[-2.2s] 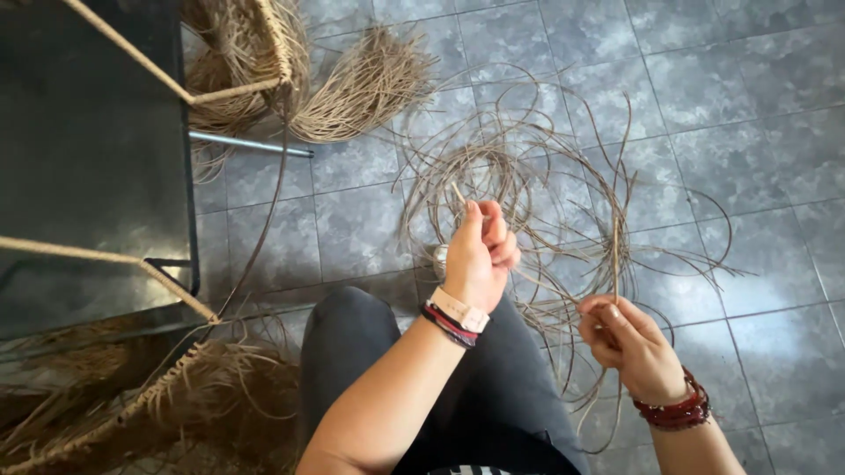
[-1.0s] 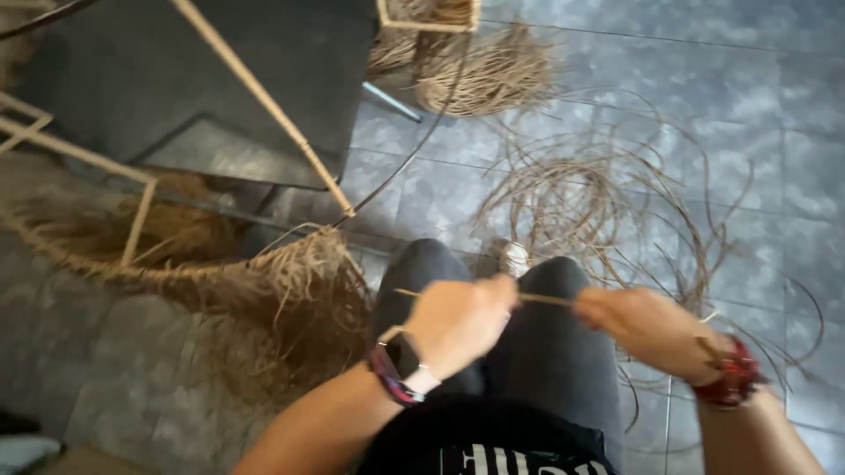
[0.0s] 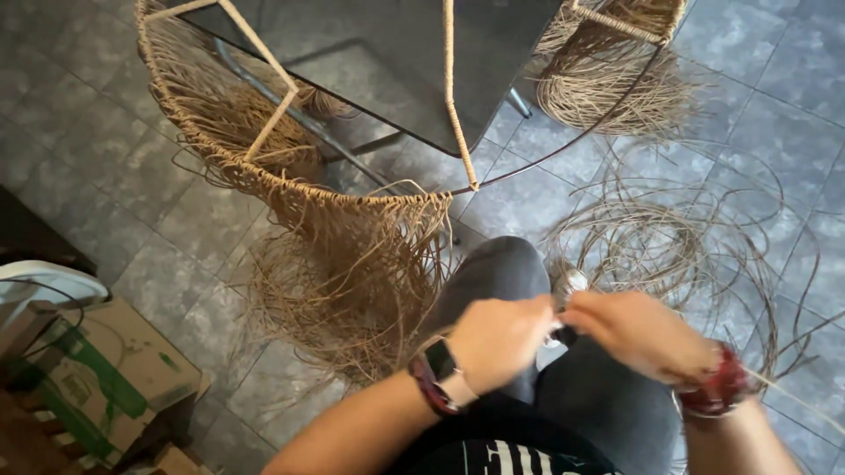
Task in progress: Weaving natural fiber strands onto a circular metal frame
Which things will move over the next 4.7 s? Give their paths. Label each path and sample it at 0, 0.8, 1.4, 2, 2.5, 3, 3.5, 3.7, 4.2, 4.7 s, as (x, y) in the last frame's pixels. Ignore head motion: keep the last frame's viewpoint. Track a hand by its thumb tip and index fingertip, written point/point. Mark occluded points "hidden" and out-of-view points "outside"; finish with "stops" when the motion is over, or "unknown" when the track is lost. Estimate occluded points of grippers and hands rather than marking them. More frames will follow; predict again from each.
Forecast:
tan fiber strand: (557, 314) (548, 304) (507, 273) (479, 200) (467, 206) (475, 219) (481, 203) (479, 213) (473, 224) (472, 229)
left hand: (557, 326)/(539, 322) (536, 325)/(536, 271) (466, 280)/(450, 288) (460, 219)/(472, 205) (474, 236)/(464, 211) (500, 266)/(502, 266) (488, 193)/(474, 190) (469, 217)/(463, 213) (494, 263)/(485, 269) (479, 246)/(488, 274)
right hand: (566, 319)/(585, 329) (562, 301)/(568, 310) (548, 277)/(554, 282) (485, 174)/(477, 155) (463, 172)/(463, 180) (483, 236)/(471, 229) (495, 216)/(493, 209) (494, 222)/(489, 219) (473, 229)/(475, 225) (475, 230)/(474, 227)

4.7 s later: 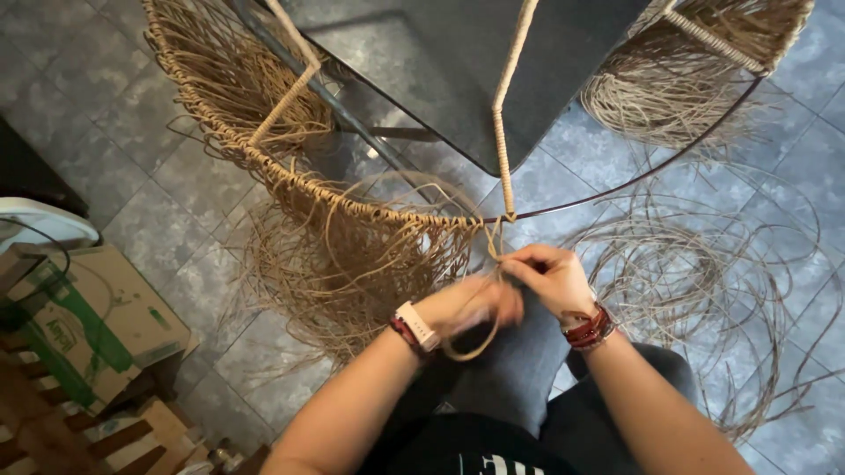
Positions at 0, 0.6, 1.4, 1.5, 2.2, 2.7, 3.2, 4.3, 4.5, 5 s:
tan fiber strand: (498, 264) (495, 264) (484, 267) (483, 268) (472, 260) (486, 225) (487, 218) (465, 230) (478, 234) hidden
left hand: (504, 288)/(509, 320) (513, 358)/(499, 387) (491, 302)/(478, 337) (475, 344)/(456, 358) (479, 277)/(474, 268) (480, 187)/(471, 192) (473, 156)/(464, 172) (422, 301)/(435, 266) (428, 309)/(438, 292) (726, 353)/(733, 362)
right hand: (500, 263)/(499, 260) (496, 259)/(495, 257) (489, 264)/(487, 261) (491, 262)/(488, 261) (479, 269)/(477, 266) (503, 266)/(496, 262) (511, 286)/(506, 291) (470, 228)/(465, 210) (490, 241)/(483, 211) (682, 355)/(691, 338)

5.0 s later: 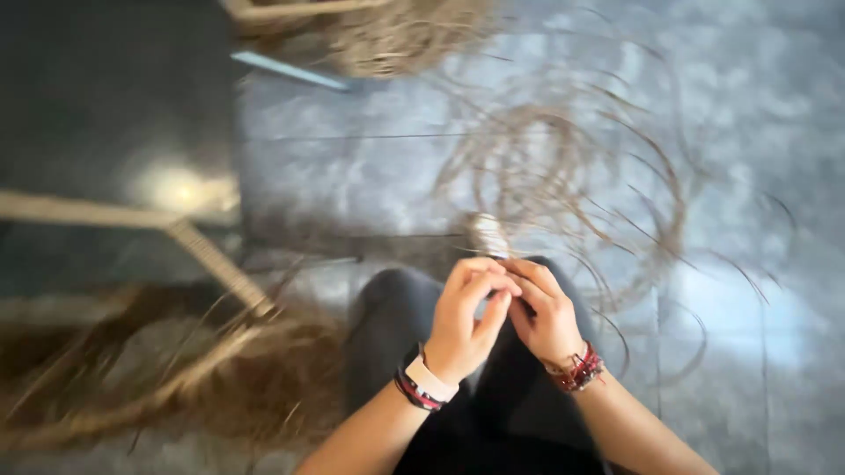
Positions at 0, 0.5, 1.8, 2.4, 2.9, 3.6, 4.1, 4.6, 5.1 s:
tan fiber strand: hidden hidden (574, 214) (710, 311) (753, 340) (755, 355) (740, 382) (698, 372) (757, 325)
left hand: (503, 291)/(514, 294) (558, 199)/(557, 196) (577, 210)/(578, 216) (659, 233)/(671, 242) (782, 373)/(779, 381) (757, 392)/(797, 345) (756, 399)/(744, 427) (708, 271)/(716, 332) (741, 357)/(739, 315)
right hand: (504, 293)/(499, 274) (575, 235)/(572, 234) (581, 221)/(577, 210) (781, 374)/(771, 385) (778, 353)/(772, 400) (761, 378)/(750, 411) (743, 316)/(702, 319) (742, 367)/(701, 358) (759, 344)/(763, 390)

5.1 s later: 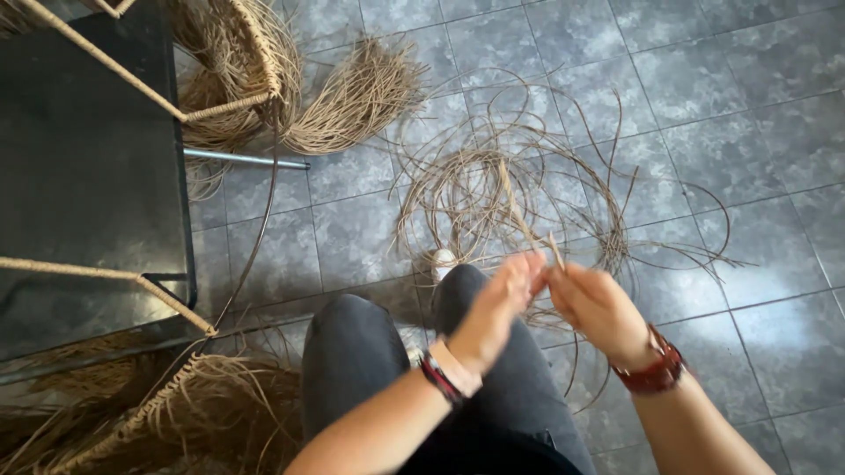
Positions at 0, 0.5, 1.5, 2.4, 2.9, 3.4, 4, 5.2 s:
tan fiber strand: (544, 256) (548, 306) (487, 365) (349, 406) (336, 403) (330, 402) (280, 383) (254, 343)
left hand: (522, 277)/(541, 254) (539, 287)/(559, 280) (468, 374)/(465, 374) (358, 426)/(317, 377) (334, 415)/(323, 412) (319, 427)/(313, 429) (233, 438)/(243, 446) (295, 379)/(298, 383)
right hand: (554, 271)/(566, 305) (541, 315)/(536, 352) (498, 366)/(497, 363) (365, 402)/(373, 395) (343, 399)/(351, 394) (339, 394)/(351, 392) (335, 345)/(336, 340) (269, 352)/(259, 357)

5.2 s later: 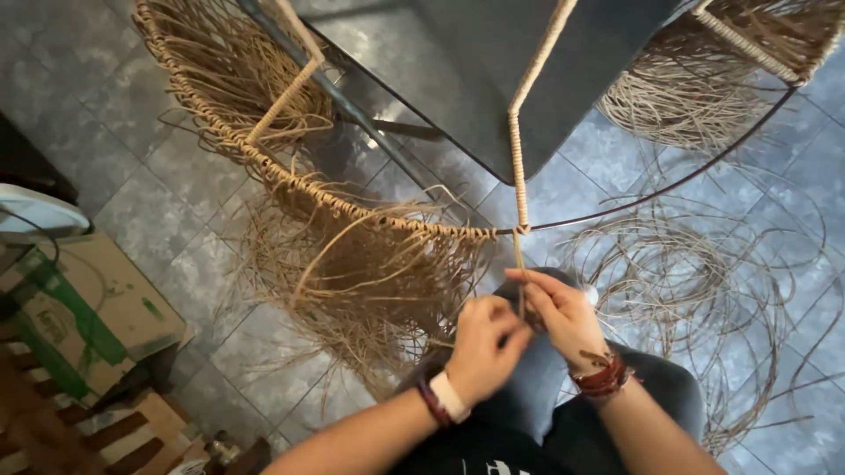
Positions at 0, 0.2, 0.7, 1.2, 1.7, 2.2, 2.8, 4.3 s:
tan fiber strand: (520, 264) (527, 256) (532, 248) (532, 280) (523, 282) (509, 281) (506, 282) (507, 260)
left hand: (527, 332)/(522, 335) (528, 281)/(534, 290) (518, 236)/(522, 224) (530, 332)/(518, 334) (520, 402)/(508, 413) (525, 312)/(523, 334) (503, 316)/(518, 320) (516, 285)/(503, 275)
right hand: (528, 288)/(508, 276) (527, 308)/(530, 284) (558, 278)/(543, 261) (534, 279)/(524, 289) (533, 274)/(528, 271) (513, 274)/(509, 272) (511, 276)/(507, 273) (519, 269)/(511, 272)

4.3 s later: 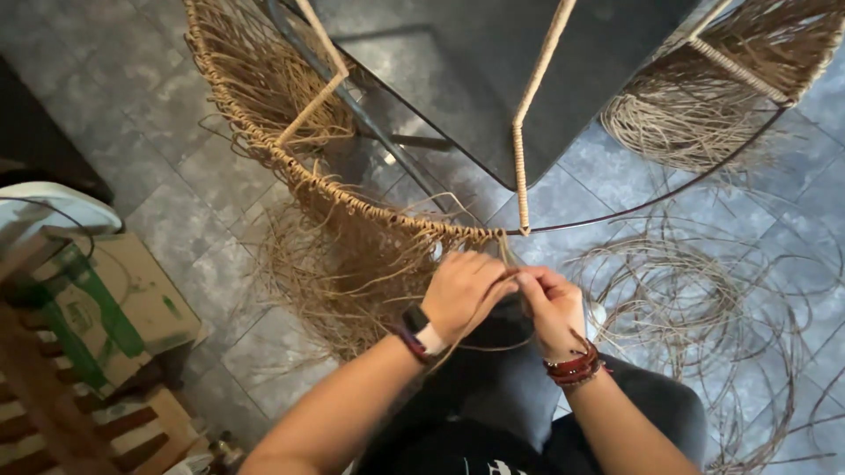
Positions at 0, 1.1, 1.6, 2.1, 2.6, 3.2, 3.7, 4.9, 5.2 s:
tan fiber strand: (510, 264) (507, 238) (510, 249) (513, 258) (502, 257) (492, 255) hidden hidden hidden
tan fiber strand: hidden hidden hidden hidden hidden hidden hidden (654, 344) (783, 362)
left hand: (517, 286)/(505, 277) (495, 168)/(491, 179) (494, 169)/(492, 208) (461, 158)/(474, 184) (494, 269)/(501, 311) (496, 284)/(527, 267) (616, 338)/(636, 343) (689, 327)/(687, 332) (747, 352)/(734, 364)
right hand: (521, 274)/(513, 276) (521, 296)/(522, 305) (524, 291)/(522, 322) (519, 312)/(521, 330) (495, 336)/(496, 344) (500, 240)/(495, 232) (642, 313)/(645, 292) (666, 352)/(660, 347) (779, 371)/(781, 378)

